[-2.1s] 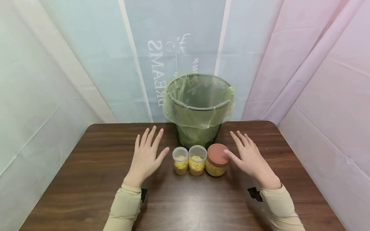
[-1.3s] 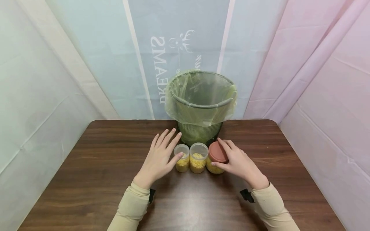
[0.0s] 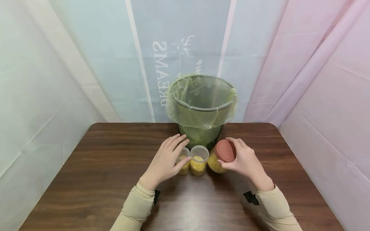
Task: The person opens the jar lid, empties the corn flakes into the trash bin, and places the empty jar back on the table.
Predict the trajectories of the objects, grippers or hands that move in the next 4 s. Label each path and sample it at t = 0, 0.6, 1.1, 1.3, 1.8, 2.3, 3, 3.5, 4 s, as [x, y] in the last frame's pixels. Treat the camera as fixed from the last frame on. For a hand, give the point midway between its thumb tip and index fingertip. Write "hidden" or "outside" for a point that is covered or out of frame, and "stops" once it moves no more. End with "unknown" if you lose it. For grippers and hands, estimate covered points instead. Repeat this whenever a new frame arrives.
clear jar of corn flakes: [218, 160] [223, 154] [218, 151] [215, 149] [207, 151] [202, 156] [200, 158] stops
reddish-pink jar lid: [226, 151] [237, 148] [236, 145] [234, 144] [230, 143] [222, 147] [219, 147] [216, 146] [216, 146]
left hand: [192, 150] [203, 153] [206, 153] [206, 153] [204, 155] [205, 159] [203, 159] stops
right hand: [227, 151] [236, 147] [234, 145] [233, 144] [227, 142] [220, 146] [217, 145] [214, 138] [215, 139]

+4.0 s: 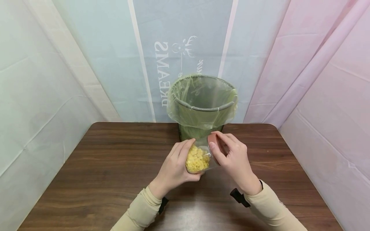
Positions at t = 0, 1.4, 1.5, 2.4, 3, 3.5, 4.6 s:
reddish-pink jar lid: [216, 146] [220, 156] [220, 156] [216, 152] stops
left hand: [202, 158] [203, 167] [204, 168] [202, 163] [201, 163] [202, 166] [201, 163]
right hand: [216, 139] [216, 151] [217, 151] [215, 143] [214, 146] [214, 151] [217, 140]

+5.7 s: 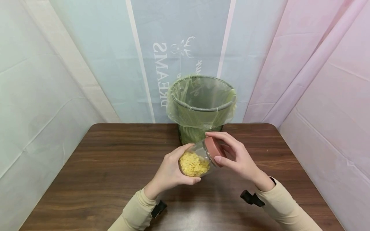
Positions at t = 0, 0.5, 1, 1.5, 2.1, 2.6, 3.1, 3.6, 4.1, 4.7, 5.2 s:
clear jar of corn flakes: [197, 160] [196, 161] [196, 161] [195, 160] [196, 160] [194, 154] [187, 151] [175, 147] [167, 147] [159, 148] [155, 148]
reddish-pink jar lid: [215, 151] [215, 153] [215, 151] [214, 149] [218, 145] [223, 144] [228, 142] [234, 140] [239, 139] [241, 137] [241, 135]
left hand: [200, 164] [200, 165] [200, 165] [199, 164] [199, 164] [196, 161] [191, 158] [181, 152] [173, 151] [165, 151] [159, 152]
right hand: [214, 146] [215, 149] [214, 146] [213, 146] [218, 142] [224, 139] [231, 140] [235, 138] [239, 137] [239, 135] [241, 133]

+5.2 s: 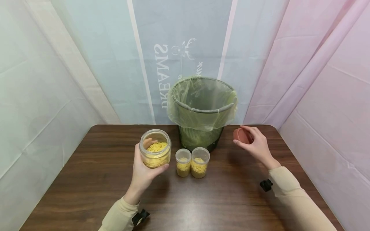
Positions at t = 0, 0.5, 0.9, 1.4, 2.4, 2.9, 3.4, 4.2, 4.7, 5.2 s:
clear jar of corn flakes: [156, 150] [150, 149] [149, 149] [146, 150] [143, 151] stops
reddish-pink jar lid: [242, 137] [246, 136] [246, 136] [244, 134] [240, 131] [239, 130] [239, 129] [238, 129] [238, 131] [241, 132]
left hand: [160, 153] [155, 152] [154, 152] [151, 153] [148, 155] stops
right hand: [241, 135] [245, 134] [246, 135] [244, 132] [241, 130] [240, 130] [240, 129] [240, 129] [241, 126] [242, 125]

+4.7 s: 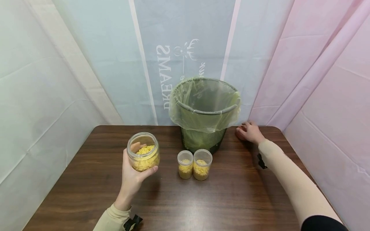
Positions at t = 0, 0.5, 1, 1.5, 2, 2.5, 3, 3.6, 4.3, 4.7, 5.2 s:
clear jar of corn flakes: [143, 153] [144, 152] [145, 151] [146, 151] [147, 150] [148, 146] [150, 140] [155, 131] [157, 115] [160, 105] [161, 97]
left hand: [148, 156] [150, 156] [150, 155] [152, 155] [152, 154] [153, 150] [155, 144] [159, 135] [161, 120] [163, 112] [161, 103]
right hand: [244, 127] [245, 126] [246, 128] [248, 131] [251, 127] [248, 118] [244, 106] [238, 100] stops

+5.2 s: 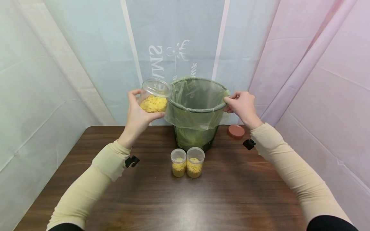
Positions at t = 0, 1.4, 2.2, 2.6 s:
clear jar of corn flakes: [154, 97] [164, 86] [167, 82] [169, 81]
left hand: [154, 102] [163, 89] [164, 84] [168, 81]

